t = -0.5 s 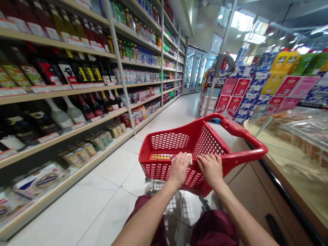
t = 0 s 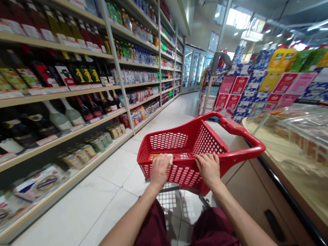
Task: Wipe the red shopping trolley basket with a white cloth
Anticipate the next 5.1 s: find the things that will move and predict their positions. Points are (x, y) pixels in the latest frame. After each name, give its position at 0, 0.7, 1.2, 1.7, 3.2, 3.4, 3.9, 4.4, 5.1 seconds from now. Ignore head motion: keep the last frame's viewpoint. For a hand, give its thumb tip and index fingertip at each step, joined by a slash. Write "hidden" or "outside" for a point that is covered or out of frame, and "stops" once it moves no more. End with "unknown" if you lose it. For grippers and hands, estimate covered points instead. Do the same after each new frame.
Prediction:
red shopping trolley: (184, 154) (184, 153) (184, 154) (183, 151) (185, 147) (185, 147) (185, 146) (187, 145) (188, 146)
white cloth: (170, 159) (171, 157) (171, 158) (182, 159) (210, 147) (241, 139) (211, 145) (211, 146) (230, 138)
left hand: (164, 166)/(170, 157) (165, 164)/(171, 155) (168, 163)/(174, 155) (181, 166)/(180, 151) (177, 166)/(178, 155) (179, 166)/(179, 154) (180, 166)/(180, 153) (181, 167)/(182, 152) (167, 167)/(166, 154)
right hand: (197, 158)/(195, 156) (197, 157)/(195, 155) (197, 157)/(196, 155) (185, 160)/(185, 152) (220, 148)/(214, 144) (239, 147)/(231, 140) (220, 149)/(213, 143) (222, 150)/(214, 144) (231, 142)/(226, 136)

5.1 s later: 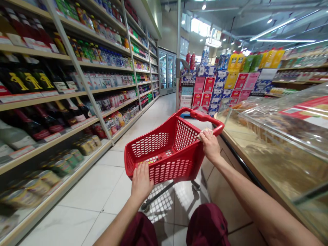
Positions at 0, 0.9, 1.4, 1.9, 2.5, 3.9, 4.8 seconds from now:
red shopping trolley: (168, 149) (179, 147) (182, 145) (180, 144) (177, 144) stops
white cloth: (204, 134) (185, 161) (203, 158) (197, 163) (190, 166) (195, 176) (202, 176)
left hand: (148, 178)/(146, 163) (168, 182)/(170, 167) (173, 168)/(174, 167) (167, 173)/(172, 161) (170, 169)/(176, 160) (175, 176)/(178, 165) (176, 178)/(178, 166)
right hand: (205, 138)/(201, 133) (188, 170)/(181, 164) (204, 168)/(197, 161) (195, 175)/(188, 164) (196, 180)/(188, 169) (203, 185)/(195, 175) (208, 183)/(200, 172)

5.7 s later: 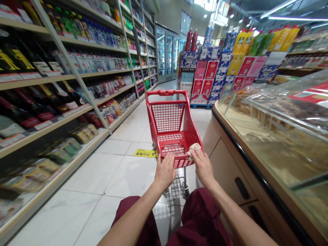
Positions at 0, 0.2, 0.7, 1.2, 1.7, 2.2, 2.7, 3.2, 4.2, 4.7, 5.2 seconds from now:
red shopping trolley: (172, 133) (172, 134) (173, 133) (175, 134) (179, 135) stops
white cloth: (194, 150) (192, 151) (181, 151) (195, 150) (198, 151) (192, 153) (192, 151) (201, 151) (186, 153) (201, 150) (197, 152)
left hand: (173, 168)/(175, 155) (174, 168)/(176, 155) (174, 169)/(176, 156) (175, 170)/(177, 156) (178, 170)/(178, 156) (179, 170)/(178, 156) (179, 170)/(178, 156) (180, 170)/(179, 155) (178, 168)/(178, 156) stops
right hand: (198, 161)/(190, 153) (195, 161)/(188, 152) (187, 162)/(180, 155) (195, 161)/(188, 153) (196, 162)/(190, 153) (197, 165)/(190, 155) (196, 163)/(189, 154) (199, 162)/(193, 153) (193, 165)/(185, 155) (198, 163)/(191, 153) (196, 164)/(190, 153)

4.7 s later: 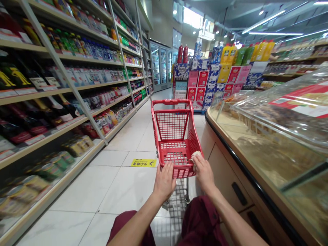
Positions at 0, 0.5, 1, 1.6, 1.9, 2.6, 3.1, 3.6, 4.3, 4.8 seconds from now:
white cloth: (196, 156) (192, 158) (181, 161) (196, 156) (188, 158) (183, 159) (196, 157) (191, 159) (196, 157) (187, 160)
left hand: (174, 177)/(174, 164) (174, 177)/(175, 164) (172, 176)/(173, 163) (174, 176)/(174, 163) (174, 176)/(174, 163) (174, 176)/(174, 164) (174, 177)/(174, 164) (170, 175)/(174, 164) (169, 176)/(177, 166) (170, 178)/(174, 177)
right hand: (194, 169)/(186, 160) (192, 170)/(185, 160) (188, 172)/(180, 163) (196, 167)/(190, 157) (191, 169)/(184, 160) (191, 170)/(183, 161) (194, 170)/(187, 160) (192, 170)/(185, 160) (196, 169)/(189, 159) (194, 172)/(185, 162)

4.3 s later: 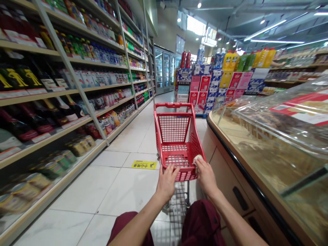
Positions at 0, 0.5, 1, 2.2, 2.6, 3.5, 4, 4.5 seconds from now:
red shopping trolley: (177, 145) (177, 145) (177, 144) (168, 148) (162, 151) stops
white cloth: (197, 160) (189, 162) (197, 159) (201, 164) (202, 169) (201, 158) (196, 156) (195, 151)
left hand: (171, 178)/(178, 168) (172, 180)/(176, 179) (166, 170)/(171, 163) (175, 168)/(174, 157) (175, 168)/(175, 157) (167, 167)/(166, 153) (168, 169)/(166, 153) (172, 174)/(172, 156)
right hand: (198, 172)/(190, 162) (196, 174)/(187, 164) (197, 172)/(189, 163) (208, 173)/(199, 165) (208, 177)/(200, 166) (204, 167)/(196, 157) (201, 162)/(194, 153) (193, 159)/(186, 151)

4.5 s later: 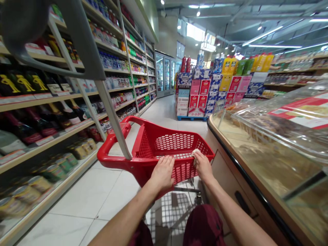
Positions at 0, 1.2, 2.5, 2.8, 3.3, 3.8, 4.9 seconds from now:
red shopping trolley: (165, 154) (160, 158) (166, 154) stops
white cloth: (196, 154) (159, 158) (208, 155) (215, 156) (203, 155) (193, 155) (203, 168)
left hand: (174, 177)/(174, 159) (121, 168)/(121, 152) (155, 169)/(157, 154) (156, 169)/(158, 155) (158, 169)/(159, 155) stops
right hand: (194, 162)/(187, 154) (158, 167)/(150, 157) (207, 166)/(202, 156) (208, 165)/(203, 155) (206, 167)/(198, 156) (200, 167)/(193, 157) (208, 182)/(200, 172)

